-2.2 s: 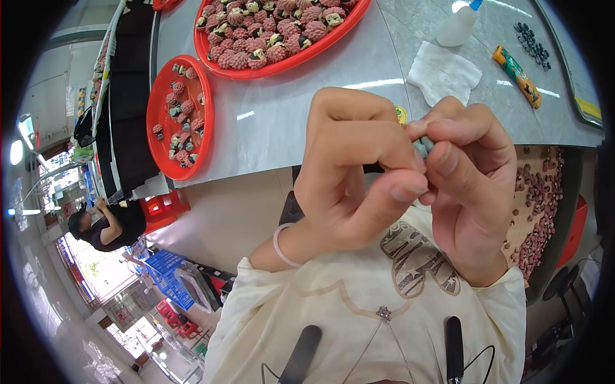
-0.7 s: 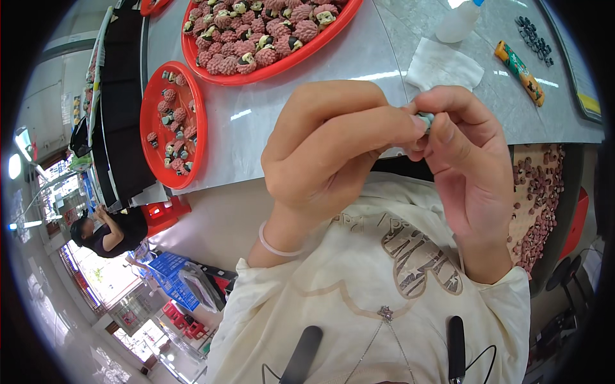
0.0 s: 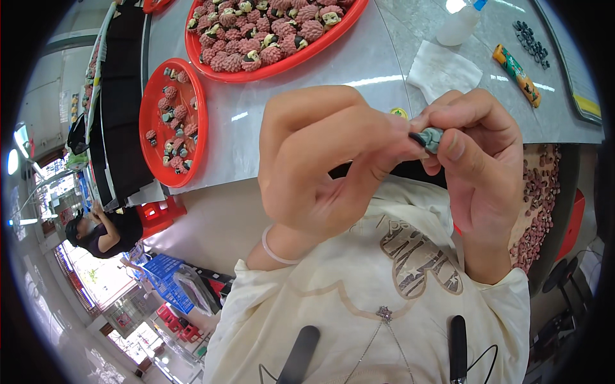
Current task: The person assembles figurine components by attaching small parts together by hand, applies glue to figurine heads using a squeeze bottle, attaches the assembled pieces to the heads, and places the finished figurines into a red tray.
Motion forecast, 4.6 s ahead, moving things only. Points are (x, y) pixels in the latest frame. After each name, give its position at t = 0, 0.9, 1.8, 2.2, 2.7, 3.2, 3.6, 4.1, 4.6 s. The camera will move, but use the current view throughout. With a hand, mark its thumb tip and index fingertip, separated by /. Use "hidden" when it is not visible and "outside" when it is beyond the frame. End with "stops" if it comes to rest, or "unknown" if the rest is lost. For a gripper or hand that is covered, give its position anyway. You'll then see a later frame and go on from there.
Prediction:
glue squeeze bottle with blue nozzle: (457, 26) (457, 26) (457, 26) (457, 26) (457, 26) (439, 8) (490, 35) (513, 54) (477, 32)
gray-blue figurine body: (431, 140) (437, 134) (545, 73) hidden hidden hidden hidden hidden hidden
pink-haired figurine head: hidden hidden hidden hidden hidden hidden (388, 106) (386, 84) (388, 79)
left hand: (418, 145)/(397, 119) (422, 154)/(403, 112) (250, 27)/outside (298, 14)/outside (267, 13)/outside (307, 46)/(305, 29) (400, 127)/(389, 82) (398, 95)/(389, 63) (384, 80)/(390, 57)
right hand: (455, 138)/(439, 117) (455, 140)/(455, 120) (552, 83)/(551, 68) (559, 84)/(561, 73) (556, 71)/(554, 60) (478, 43)/(474, 12) (546, 71)/(522, 36) unknown

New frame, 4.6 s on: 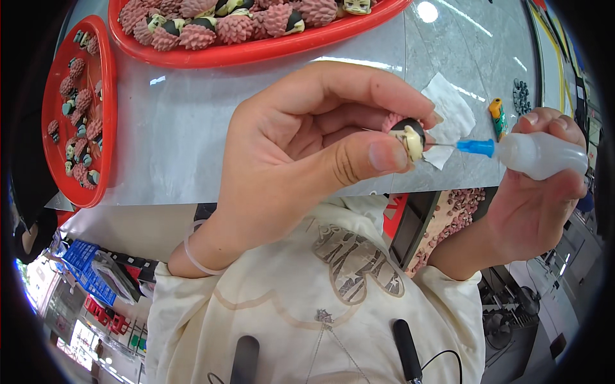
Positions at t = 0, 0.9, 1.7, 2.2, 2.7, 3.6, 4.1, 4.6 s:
glue squeeze bottle with blue nozzle: (539, 156) (564, 140) (471, 45) stops
pink-haired figurine head: (406, 135) (408, 140) (412, 152) (417, 159) (417, 159) (416, 160) (391, 172) hidden
gray-blue figurine body: hidden hidden (520, 119) (520, 148) (455, 166) (439, 162) hidden hidden
left hand: (419, 158)/(403, 90) (422, 157)/(408, 101) (415, 162)/(412, 119) (424, 182)/(413, 110) (424, 173)/(412, 114) (417, 184)/(412, 133) (404, 207)/(419, 149) unknown
right hand: (581, 219)/(554, 124) (574, 171)/(570, 128) (524, 126)/(530, 124) (522, 167)/(527, 131) (449, 186)/(478, 156) (437, 171)/(457, 156) (421, 195)/(437, 179) (519, 215)/(504, 156)

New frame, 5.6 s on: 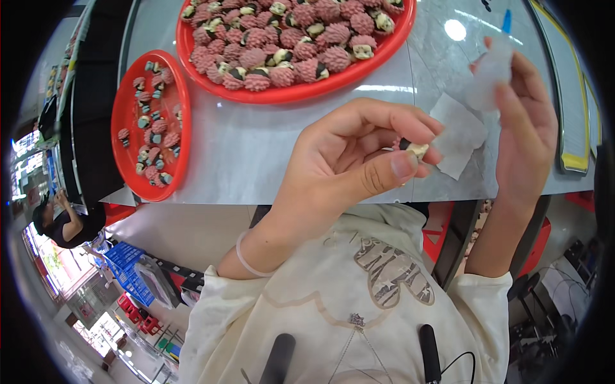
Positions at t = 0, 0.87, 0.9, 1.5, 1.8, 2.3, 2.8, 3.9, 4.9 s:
glue squeeze bottle with blue nozzle: (491, 75) (530, 163) (530, 167) (532, 196) (553, 145) (470, 86) stops
pink-haired figurine head: (410, 150) (420, 155) (420, 155) (420, 156) (426, 157) (422, 160) (420, 162) (428, 170) hidden
gray-blue figurine body: hidden hidden hidden hidden hidden hidden (549, 127) (447, 175) (209, 88)
left hand: (410, 159)/(413, 128) (426, 165)/(424, 127) (426, 165)/(424, 127) (428, 165)/(425, 128) (432, 166)/(429, 131) (419, 164)/(417, 135) (430, 167)/(424, 137) (429, 182)/(425, 145) (227, 99)/(228, 51)
right hand: (501, 88)/(492, 48) (556, 187)/(544, 129) (555, 190)/(544, 131) (552, 176)/(551, 133) (547, 155)/(554, 125) (532, 120)/(540, 107) (551, 134)/(557, 123) (444, 187)/(464, 177) (468, 224)/(476, 173)

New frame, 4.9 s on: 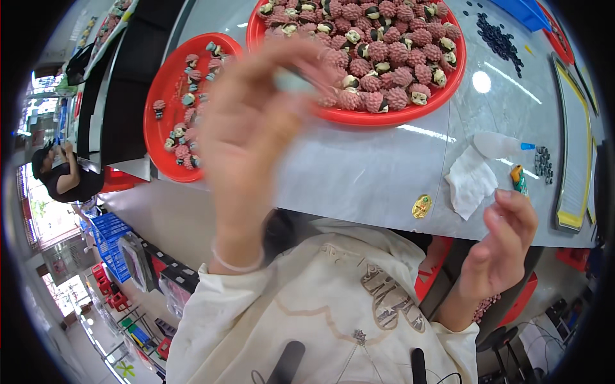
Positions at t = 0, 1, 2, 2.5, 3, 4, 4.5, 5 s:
glue squeeze bottle with blue nozzle: (496, 145) (496, 145) (529, 202) (520, 221) (548, 203) (490, 146) stops
pink-haired figurine head: hidden hidden (449, 183) (446, 188) (450, 191) (449, 194) (450, 199) (447, 202)
gray-blue figurine body: hidden hidden hidden hidden hidden (547, 178) (476, 211) (459, 207)
left hand: (312, 98)/(315, 57) (340, 62)/(356, 54) (454, 193)/(451, 162) (451, 197)/(451, 169) (454, 197)/(453, 172) (453, 202)/(449, 175) (451, 210)/(447, 171) (445, 215)/(445, 184)
right hand: (473, 251)/(485, 210) (519, 192)/(523, 174) (543, 241)/(544, 190) (536, 258)/(547, 207) (548, 224)/(559, 189) (548, 186)/(554, 177) (472, 226)/(494, 199) (452, 218)/(472, 206)

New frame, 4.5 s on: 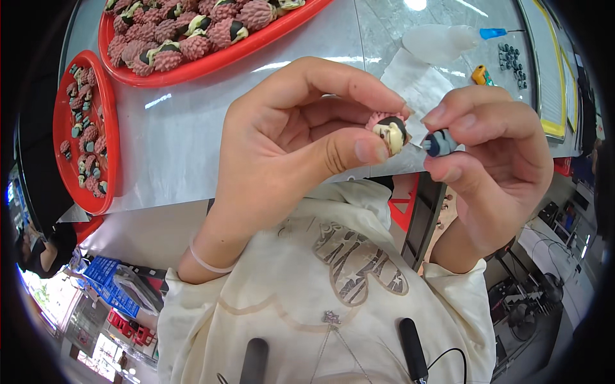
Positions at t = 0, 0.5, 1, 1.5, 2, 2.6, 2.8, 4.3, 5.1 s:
glue squeeze bottle with blue nozzle: (439, 42) (439, 42) (439, 42) (439, 42) (439, 42) (504, 96) (530, 134) (515, 65) (464, 37)
pink-haired figurine head: (388, 132) (386, 138) (372, 116) hidden hidden hidden hidden hidden hidden
gray-blue figurine body: (440, 143) (410, 142) hidden hidden hidden hidden hidden hidden hidden
left hand: (393, 153)/(376, 90) (386, 162)/(377, 111) (387, 151)/(387, 101) (103, 90)/(117, 49) (134, 31)/(140, 2) (375, 136)/(377, 89) (384, 136)/(376, 79) (371, 137)/(366, 93) (374, 145)/(375, 99)
right hand: (439, 168)/(467, 119) (401, 160)/(431, 137) (379, 166)/(399, 125) (517, 168)/(518, 84) (510, 97)/(525, 68) (517, 115)/(491, 65) (539, 163)/(522, 95) (488, 80)/(527, 71) (515, 76)/(522, 76)

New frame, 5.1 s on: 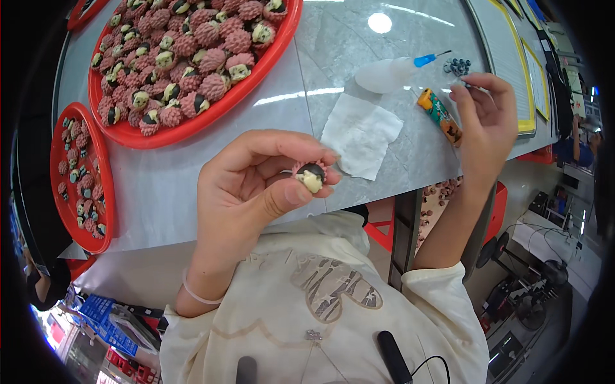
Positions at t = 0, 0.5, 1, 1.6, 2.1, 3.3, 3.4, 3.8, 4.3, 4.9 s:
glue squeeze bottle with blue nozzle: (384, 75) (384, 75) (384, 75) (384, 75) (384, 75) (427, 92) (451, 111) (464, 146) (448, 147) (456, 173)
pink-haired figurine head: (309, 176) (313, 179) (317, 182) (315, 178) (169, 160) hidden hidden hidden hidden hidden
gray-blue figurine body: (459, 84) (370, 165) (341, 182) (330, 179) hidden hidden hidden hidden hidden hidden
left hand: (308, 190)/(311, 149) (313, 194)/(308, 142) (319, 201)/(311, 149) (319, 200)/(309, 158) (174, 174)/(171, 122) (312, 195)/(314, 154) (310, 190)/(315, 149) (296, 186)/(305, 140) (301, 189)/(306, 138) (298, 188)/(304, 144)
right hand: (463, 88)/(471, 85) (380, 180)/(383, 138) (348, 203)/(368, 174) (327, 186)/(347, 173) (335, 249)/(357, 171) (429, 94)/(425, 60) (460, 113)/(446, 73) (491, 162)/(467, 110) (480, 161)/(453, 108) (498, 210)/(480, 133)

